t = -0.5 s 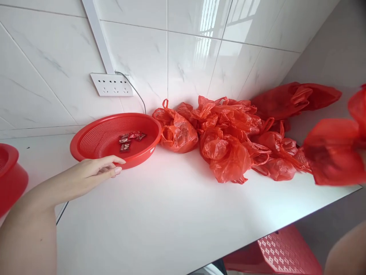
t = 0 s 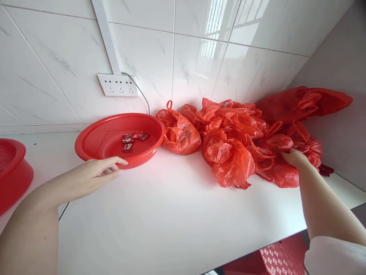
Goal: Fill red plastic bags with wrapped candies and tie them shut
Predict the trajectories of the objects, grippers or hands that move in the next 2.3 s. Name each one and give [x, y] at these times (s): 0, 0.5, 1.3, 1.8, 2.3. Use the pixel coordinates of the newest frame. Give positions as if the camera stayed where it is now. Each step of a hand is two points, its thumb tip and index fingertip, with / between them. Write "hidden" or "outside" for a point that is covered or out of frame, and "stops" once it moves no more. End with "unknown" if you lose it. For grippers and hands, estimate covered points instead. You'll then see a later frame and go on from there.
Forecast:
red plastic bag: hidden [219, 160] [112, 186] [117, 190] [116, 191]
crumpled red plastic bag: hidden [227, 156] [152, 161] [204, 91] [198, 97]

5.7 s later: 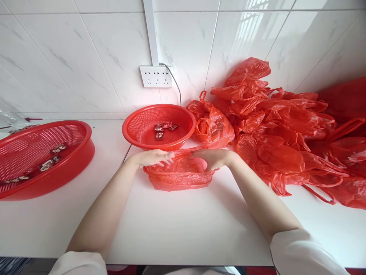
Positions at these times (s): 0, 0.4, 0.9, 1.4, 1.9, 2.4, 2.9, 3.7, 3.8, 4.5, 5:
red plastic colander with sticker: [159, 127] [159, 126] [164, 122] [166, 118] [156, 102] [186, 114] [158, 110] [149, 107] [150, 107] [154, 109] [151, 110]
dark red wrapped candy: hidden hidden hidden hidden [150, 133] [164, 138] [200, 162] stops
dark red wrapped candy: hidden hidden hidden hidden hidden [195, 146] [192, 152] [184, 167] stops
bright red wrapped candy: hidden hidden [174, 132] [174, 132] [174, 132] [174, 132] [174, 132] [174, 132] [174, 132] [175, 140] [175, 129]
left hand: [173, 159]/[176, 162] [166, 146]/[175, 149] [167, 158]/[169, 154] [170, 159]/[173, 155] [160, 150]/[164, 145] [172, 163]/[174, 157] [162, 155]/[166, 148] [159, 153]/[161, 144] [160, 154]/[163, 145] [160, 155]/[167, 150] [159, 154]/[168, 149]
right hand: [205, 170]/[189, 159] [205, 160]/[196, 148] [198, 162]/[190, 157] [195, 166]/[193, 167] [186, 145]/[183, 147] [162, 145]/[165, 137] unknown

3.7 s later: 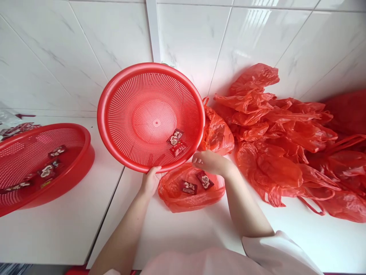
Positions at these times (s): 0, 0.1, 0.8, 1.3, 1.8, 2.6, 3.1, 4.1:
red plastic colander with sticker: [152, 118] [153, 118] [157, 119] [154, 121] [157, 120] [161, 119] [161, 119] [170, 122]
bright red wrapped candy: [179, 150] [179, 150] [180, 159] [182, 152] [181, 154] [182, 157] [179, 159] [189, 203]
dark red wrapped candy: [173, 140] [173, 140] [173, 140] [173, 140] [173, 140] [173, 140] [173, 140] [183, 147]
left hand: [162, 166]/[164, 154] [163, 166]/[165, 156] [163, 168]/[169, 161] [162, 166]/[171, 161] [162, 168]/[172, 163] [163, 169]/[172, 166] stops
right hand: [195, 163]/[193, 166] [193, 154]/[191, 155] [180, 166]/[178, 163] [184, 152]/[181, 159] [183, 154]/[182, 161] [180, 167]/[182, 165] [179, 167]/[180, 168] [178, 163]/[177, 149]

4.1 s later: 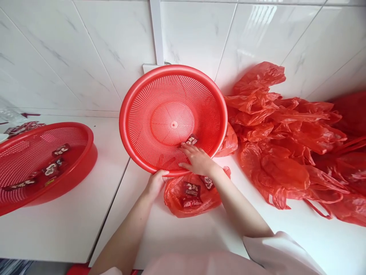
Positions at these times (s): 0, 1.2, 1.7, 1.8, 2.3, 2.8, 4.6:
red plastic colander with sticker: [173, 121] [162, 117] [176, 118] [168, 119] [150, 117] [143, 116] [187, 76]
red plastic colander: [42, 163] [42, 163] [42, 163] [42, 163] [42, 163] [42, 163] [73, 145]
dark red wrapped candy: [186, 147] [192, 184] stops
dark red wrapped candy: [192, 141] [192, 141] [186, 153] [179, 161] [184, 155] [201, 185] [201, 185]
left hand: [168, 171]/[175, 168] [165, 168]/[172, 163] [170, 172]/[175, 165] [167, 169]/[171, 161] [160, 165]/[163, 156] [156, 162]/[156, 157] [93, 169]/[75, 168]
right hand: [181, 163]/[179, 149] [196, 172]/[193, 176] [182, 159]/[184, 147] [178, 168]/[176, 160] [188, 152]/[184, 149] [200, 174]/[198, 171] [222, 134]/[231, 121]

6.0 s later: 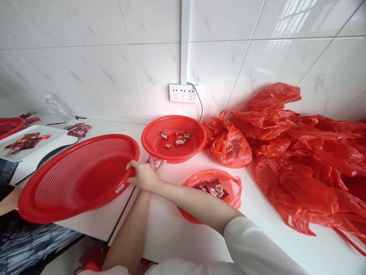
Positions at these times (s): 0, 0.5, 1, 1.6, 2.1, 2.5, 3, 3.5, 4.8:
red plastic bag: [210, 192] [210, 192] [210, 192] [212, 192] [216, 198] [213, 184] [202, 179] [198, 174] [207, 170]
red plastic colander with sticker: [80, 177] [96, 148] stops
right hand: [126, 181]/[126, 171] [134, 199]/[124, 191] [237, 183]/[236, 169] [247, 177]/[243, 164] [243, 178]/[245, 180] [275, 146]/[272, 147] [213, 164]/[206, 158] [221, 165]/[218, 160] [221, 153]/[215, 152]

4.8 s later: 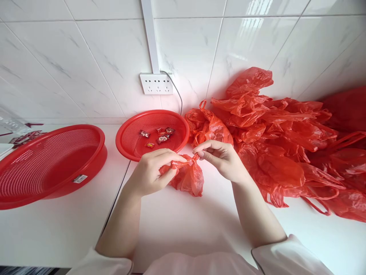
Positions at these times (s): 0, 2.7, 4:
red plastic bag: [186, 176] outside outside
empty red plastic bag: hidden [263, 148] [205, 163]
left hand: [176, 166]/[186, 162] [166, 164]/[170, 161] [211, 168]/[211, 155]
right hand: [201, 154]/[195, 152] [348, 146]/[364, 144] [233, 148]/[230, 135]

